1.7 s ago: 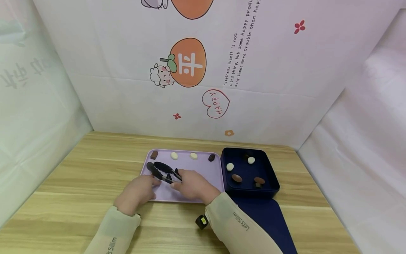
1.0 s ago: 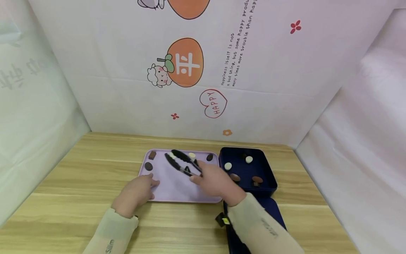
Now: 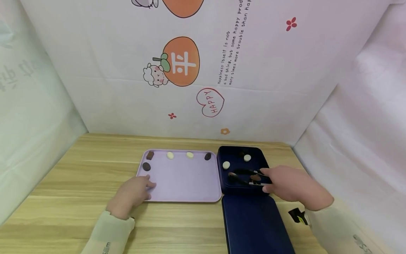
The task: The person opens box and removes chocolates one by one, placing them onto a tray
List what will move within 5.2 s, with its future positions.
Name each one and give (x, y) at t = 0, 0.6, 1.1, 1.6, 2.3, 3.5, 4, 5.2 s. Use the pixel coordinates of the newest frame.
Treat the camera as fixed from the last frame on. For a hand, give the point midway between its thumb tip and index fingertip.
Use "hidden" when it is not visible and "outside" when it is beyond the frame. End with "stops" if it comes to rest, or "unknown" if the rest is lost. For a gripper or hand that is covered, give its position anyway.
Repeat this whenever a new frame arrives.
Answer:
black tongs: (247, 178) (246, 177) (251, 174) (251, 171) (254, 172) (254, 171) (253, 172) (250, 158)
brown oval chocolate: (232, 176) (233, 175) (238, 171) (241, 166) (241, 168) (242, 164) (239, 165) (234, 148)
right hand: (267, 181) (263, 179) (268, 175) (266, 176) (269, 176) (269, 176) (268, 175) (265, 165)

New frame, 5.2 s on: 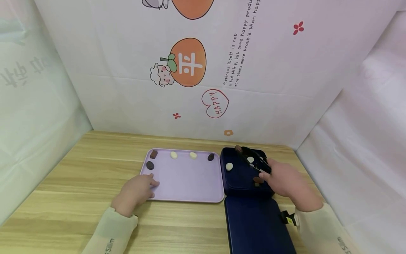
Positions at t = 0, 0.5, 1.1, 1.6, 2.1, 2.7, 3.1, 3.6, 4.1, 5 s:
black tongs: (254, 159) (229, 161) (202, 167) (190, 171) (187, 172) (186, 172) (187, 173) (201, 164) (241, 156) (242, 171)
brown oval chocolate: (239, 149) (214, 150) (188, 157) (178, 162) (175, 164) stops
right hand: (268, 167) (244, 168) (217, 173) (203, 177) (200, 179) (200, 179) (200, 179) (215, 171) (255, 164) (257, 178)

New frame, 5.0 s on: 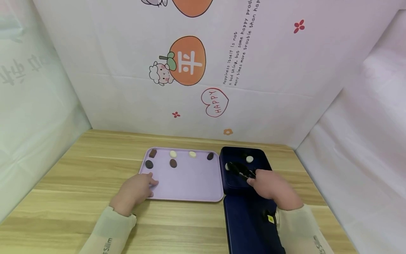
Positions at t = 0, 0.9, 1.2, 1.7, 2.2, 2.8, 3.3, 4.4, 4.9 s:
black tongs: (242, 171) (252, 168) (246, 172) (241, 175) (249, 170) (248, 173) (250, 173) (253, 167) (252, 158)
white oval chocolate: (228, 167) (244, 159) (238, 166) (232, 169) (242, 162) (238, 166) (238, 165) (241, 157) (239, 146)
right hand: (256, 178) (265, 174) (260, 179) (255, 182) (260, 176) (260, 181) (262, 181) (268, 174) (265, 167)

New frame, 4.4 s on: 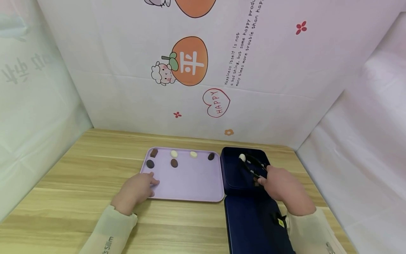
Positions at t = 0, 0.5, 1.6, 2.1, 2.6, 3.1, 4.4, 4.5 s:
black tongs: (254, 167) (253, 159) (212, 167) (204, 173) (205, 174) (202, 173) (260, 167) (260, 167)
white oval chocolate: (242, 157) (240, 147) (200, 155) (194, 162) stops
right hand: (269, 174) (266, 167) (226, 176) (217, 183) (217, 185) (215, 184) (275, 175) (275, 176)

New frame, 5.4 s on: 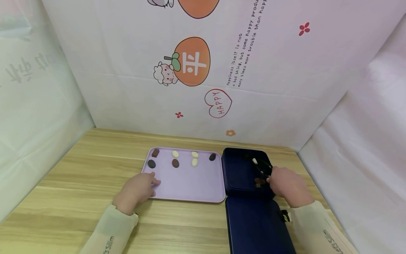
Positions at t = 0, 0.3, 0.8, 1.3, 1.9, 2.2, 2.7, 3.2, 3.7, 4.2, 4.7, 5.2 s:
black tongs: (263, 168) (263, 170) (248, 176) (257, 174) (259, 176) (255, 177) (260, 173) (261, 171) (257, 171) (255, 173) (260, 163) (241, 160)
white oval chocolate: (255, 161) (254, 163) (233, 168) (242, 166) (244, 168) (241, 168) (246, 162) (243, 163) (243, 163) (241, 166) (247, 153) (228, 148)
right hand: (275, 179) (275, 179) (263, 181) (272, 179) (274, 182) (271, 183) (273, 178) (276, 178) (271, 176) (269, 177) (274, 171) (256, 168)

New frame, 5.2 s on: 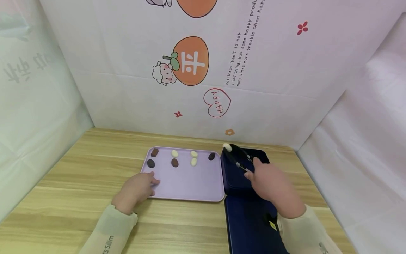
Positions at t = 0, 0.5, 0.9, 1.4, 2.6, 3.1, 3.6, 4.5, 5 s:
black tongs: (240, 159) (216, 168) (214, 174) (213, 174) (255, 171) (272, 175) (269, 179) (259, 168) (258, 153)
white oval chocolate: (227, 147) (208, 158) (206, 167) (208, 167) (211, 163) stops
brown oval chocolate: (258, 180) (258, 180) (258, 180) (258, 180) (258, 180) (258, 180) (257, 180) (246, 167) (243, 164)
right hand: (255, 167) (231, 175) (227, 181) (226, 183) (269, 175) (291, 181) (285, 175) (273, 166) (277, 161)

